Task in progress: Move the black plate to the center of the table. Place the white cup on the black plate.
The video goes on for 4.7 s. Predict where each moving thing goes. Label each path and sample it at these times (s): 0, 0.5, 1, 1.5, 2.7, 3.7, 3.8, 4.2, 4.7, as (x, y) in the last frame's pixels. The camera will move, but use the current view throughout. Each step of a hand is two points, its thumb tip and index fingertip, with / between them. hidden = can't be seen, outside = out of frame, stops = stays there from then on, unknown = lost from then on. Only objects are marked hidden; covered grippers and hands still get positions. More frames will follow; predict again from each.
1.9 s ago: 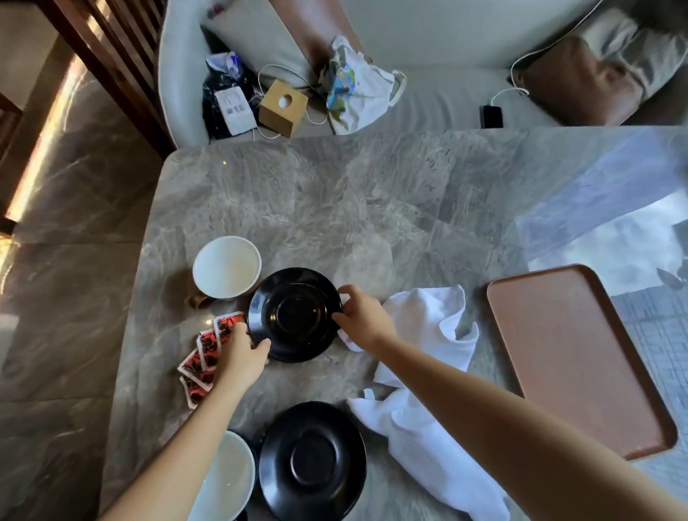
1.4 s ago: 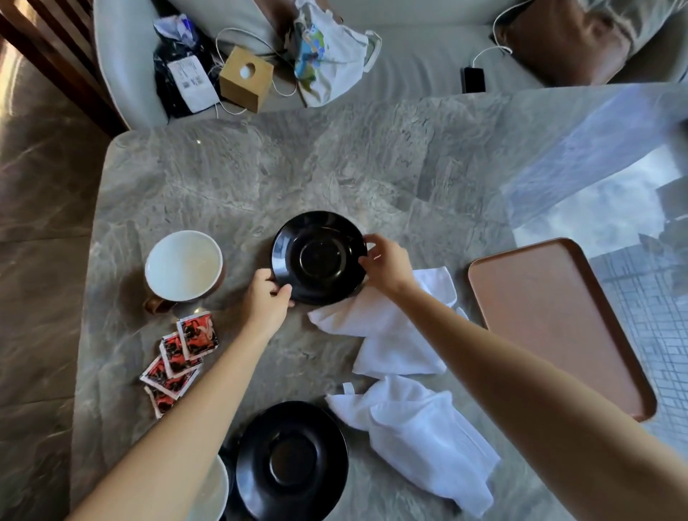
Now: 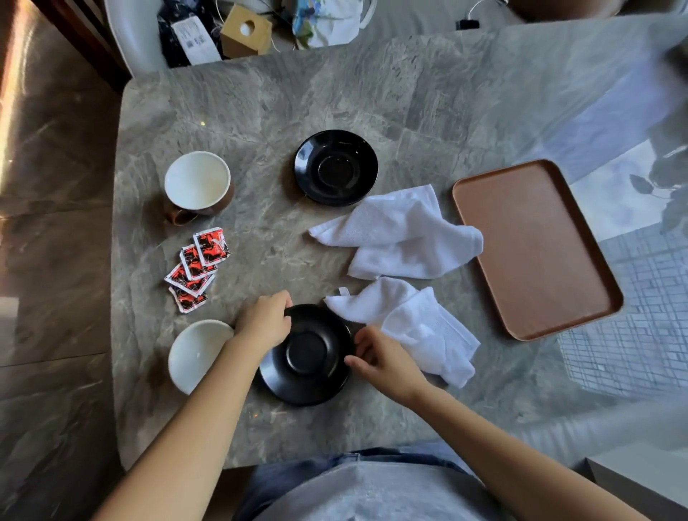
large black saucer: (306, 354) (350, 359) stops
black cup with white interior: (200, 354) (200, 354) (200, 354) (200, 354) (287, 352) (352, 363) stops
left hand: (285, 313)/(285, 308) (315, 338)/(313, 334) (315, 345)/(313, 332) (240, 423)/(248, 428) (243, 361)/(244, 380) (309, 361)/(304, 368) (295, 348)/(295, 352) (201, 259)/(199, 253) (177, 201)/(183, 206)
right hand: (346, 359)/(355, 348) (395, 342)/(389, 331) (394, 340)/(392, 336) (290, 352)/(284, 345) (322, 347)/(320, 329) (379, 358)/(380, 343) (380, 336)/(380, 332) (296, 254)/(289, 250) (223, 191)/(233, 186)

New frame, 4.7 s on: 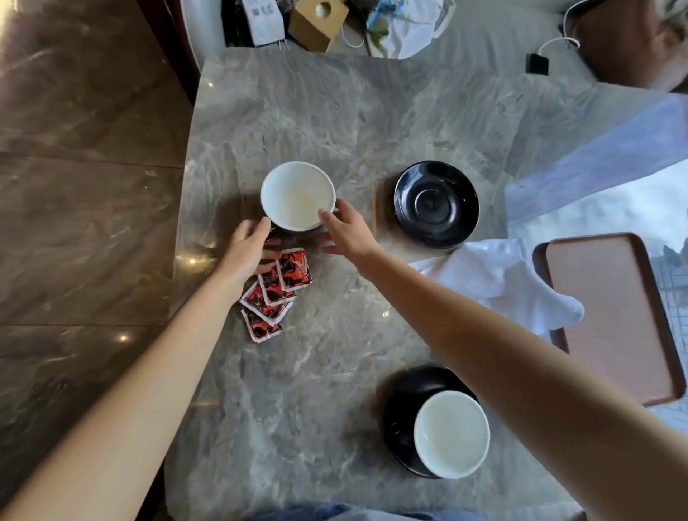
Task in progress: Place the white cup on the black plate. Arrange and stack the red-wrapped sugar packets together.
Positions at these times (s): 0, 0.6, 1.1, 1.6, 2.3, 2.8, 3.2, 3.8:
brown cup with white interior: (298, 197) (383, 196) (450, 195) stops
red sugar packets: (274, 293) (274, 293) (274, 293) (274, 293) (274, 293) (274, 293) (279, 288) (292, 289)
left hand: (269, 216)/(271, 221) (342, 215)/(346, 229) (407, 198)/(402, 210) (406, 197)/(400, 205) (387, 238)/(371, 207) (307, 283)/(287, 248) (268, 290)/(256, 269) (268, 288)/(264, 261)
right hand: (321, 212)/(324, 205) (401, 225)/(396, 206) (459, 221)/(452, 212) (460, 212)/(454, 208) (456, 243)/(472, 228) (354, 281)/(358, 245) (311, 280)/(301, 250) (316, 308)/(302, 274)

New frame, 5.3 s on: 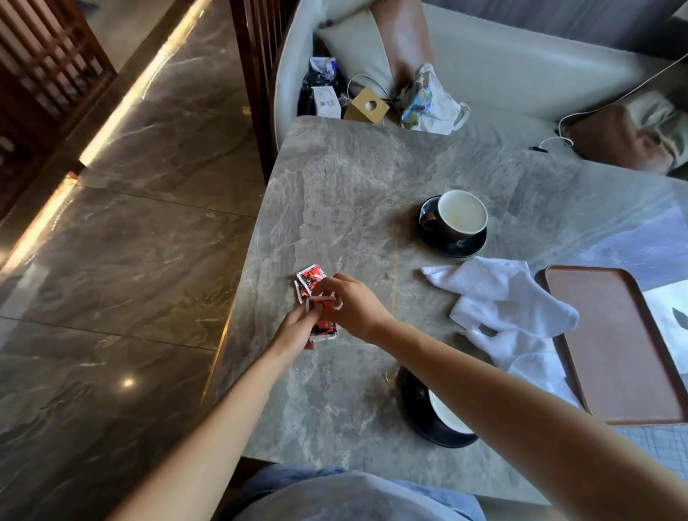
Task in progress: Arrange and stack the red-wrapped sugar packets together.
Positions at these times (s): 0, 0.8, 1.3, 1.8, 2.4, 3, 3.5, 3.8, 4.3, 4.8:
red sugar packets: (318, 305) (283, 316) (286, 313) (291, 314) (284, 313) (290, 310) (302, 318) (314, 328) (351, 333) (370, 337)
left hand: (318, 301)/(331, 299) (277, 308)/(285, 304) (280, 306)/(297, 304) (292, 297)/(300, 297) (284, 311)/(285, 304) (280, 309)/(288, 307) (299, 313)/(304, 305) (311, 318)/(315, 312) (349, 321)/(355, 318) (360, 332)/(358, 324)
right hand: (322, 310)/(316, 294) (317, 283)/(297, 263) (341, 270)/(333, 265) (303, 304)/(297, 297) (316, 300)/(311, 273) (319, 293)/(313, 283) (307, 309)/(309, 292) (316, 316)/(315, 312) (350, 323)/(346, 324) (372, 329)/(373, 323)

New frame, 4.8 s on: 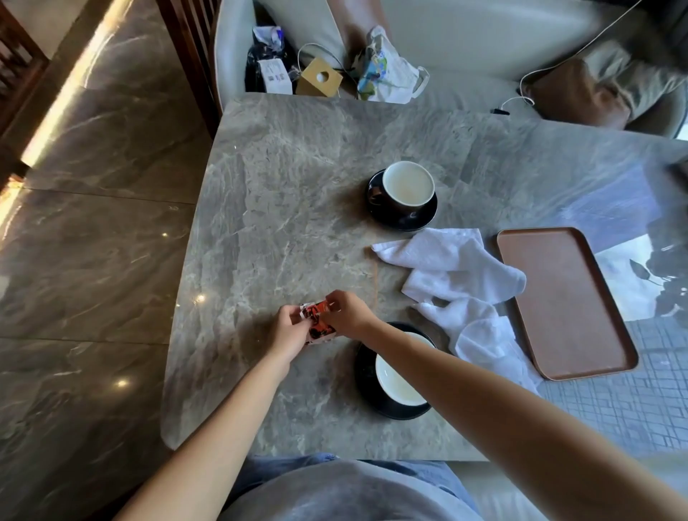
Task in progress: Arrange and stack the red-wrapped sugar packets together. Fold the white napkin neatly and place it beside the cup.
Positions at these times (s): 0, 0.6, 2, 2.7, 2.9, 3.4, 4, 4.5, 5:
white cloth napkin: (451, 266) (451, 266) (370, 145) (305, 278) (307, 267) (316, 271) (328, 280) (310, 280) (305, 257)
left hand: (309, 317)/(308, 309) (314, 317)/(299, 302) (283, 100)/(288, 85) (241, 286)/(234, 292) (242, 261)/(241, 267) (270, 266)/(269, 270) (308, 283)/(303, 291) (247, 269)/(249, 273) (231, 233)/(231, 228)
right hand: (321, 313)/(324, 306) (347, 290)/(352, 277) (429, 127)/(467, 115) (366, 264)/(374, 256) (362, 240)/(368, 234) (355, 246)/(352, 219) (359, 243)/(362, 234) (353, 247)/(361, 239) (366, 232)/(374, 240)

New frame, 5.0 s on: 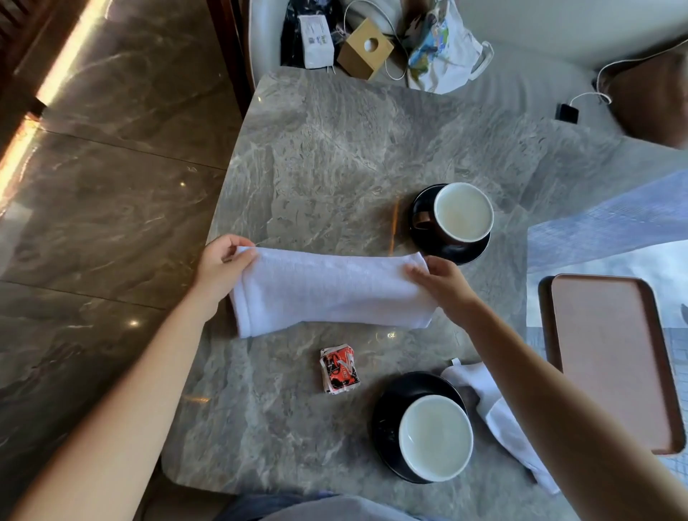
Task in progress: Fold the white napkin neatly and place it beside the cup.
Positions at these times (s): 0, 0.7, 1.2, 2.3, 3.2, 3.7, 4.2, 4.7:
white cloth napkin: (333, 289) (341, 296) (351, 291) (308, 289) (301, 290) (301, 288) (298, 272) (314, 267)
left hand: (253, 251)/(254, 249) (254, 256)/(251, 247) (304, 316)/(303, 271) (283, 274)/(278, 250) (292, 304)/(284, 261) (293, 305)/(282, 262) (271, 263)/(285, 229) (281, 321)/(294, 289)
right hand: (406, 266)/(414, 276) (411, 295)/(409, 286) (427, 287)/(421, 283) (291, 305)/(286, 279) (307, 310)/(304, 267) (308, 308)/(308, 266) (331, 285)/(325, 260) (359, 299)/(352, 286)

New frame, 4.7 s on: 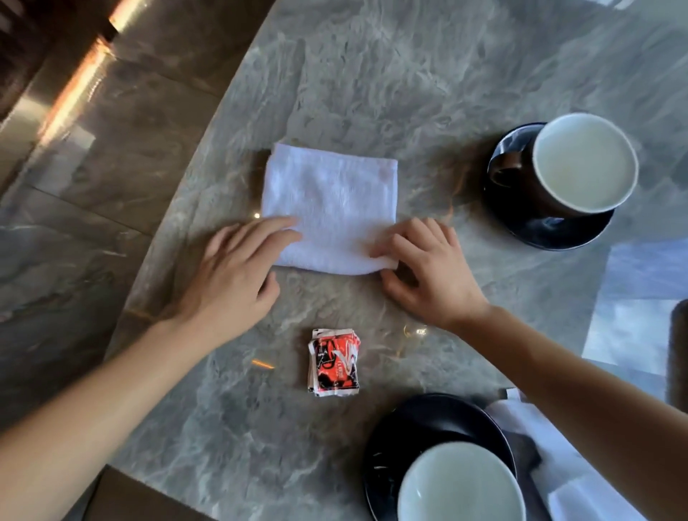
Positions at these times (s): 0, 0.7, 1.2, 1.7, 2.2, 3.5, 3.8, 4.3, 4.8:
white cloth napkin: (329, 211) (353, 222) (346, 228) (354, 227) (367, 219) (567, 358) outside (671, 241) outside
white cloth napkin with tag: (575, 473) (575, 473) (575, 473) (575, 473) (575, 473) (575, 473) (575, 473) (575, 473) outside
left hand: (269, 276)/(295, 236) (312, 256)/(307, 262) (297, 227)/(300, 226) (327, 274)/(349, 223) (328, 267)/(346, 222) (518, 359)/(519, 315) (638, 320)/(643, 304) (673, 311)/(647, 259) (575, 442)/(561, 403)
right hand: (385, 269)/(379, 249) (416, 200)/(417, 194) (397, 180)/(403, 182) (398, 200)/(389, 180) (398, 198)/(398, 167) (553, 294)/(513, 266) (669, 328)/(643, 302) (654, 254)/(687, 215) outside

